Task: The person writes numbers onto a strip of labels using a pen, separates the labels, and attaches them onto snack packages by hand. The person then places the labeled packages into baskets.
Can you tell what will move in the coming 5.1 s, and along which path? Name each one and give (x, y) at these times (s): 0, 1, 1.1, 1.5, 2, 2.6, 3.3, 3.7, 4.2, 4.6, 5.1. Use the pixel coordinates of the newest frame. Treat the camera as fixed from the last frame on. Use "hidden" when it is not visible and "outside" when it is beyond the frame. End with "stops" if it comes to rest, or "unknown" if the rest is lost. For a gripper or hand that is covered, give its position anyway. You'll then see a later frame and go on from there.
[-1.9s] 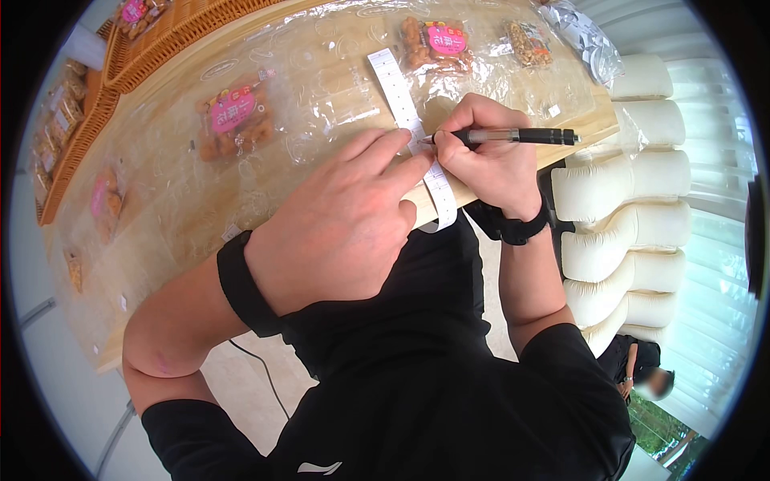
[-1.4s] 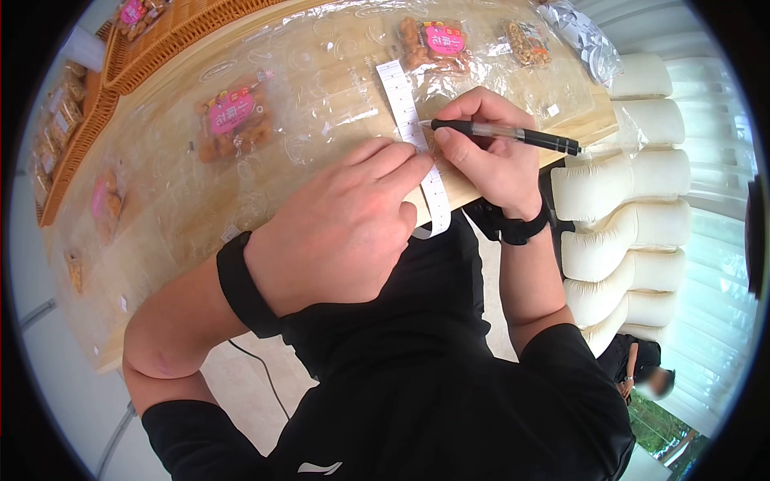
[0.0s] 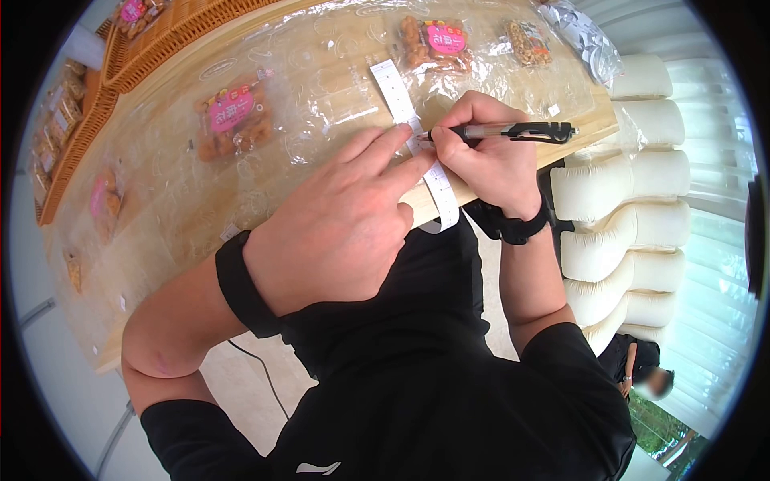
white label strip: (417, 142) (422, 145) (433, 170) (435, 174) (433, 174) (434, 174) (421, 146) (437, 176) stops

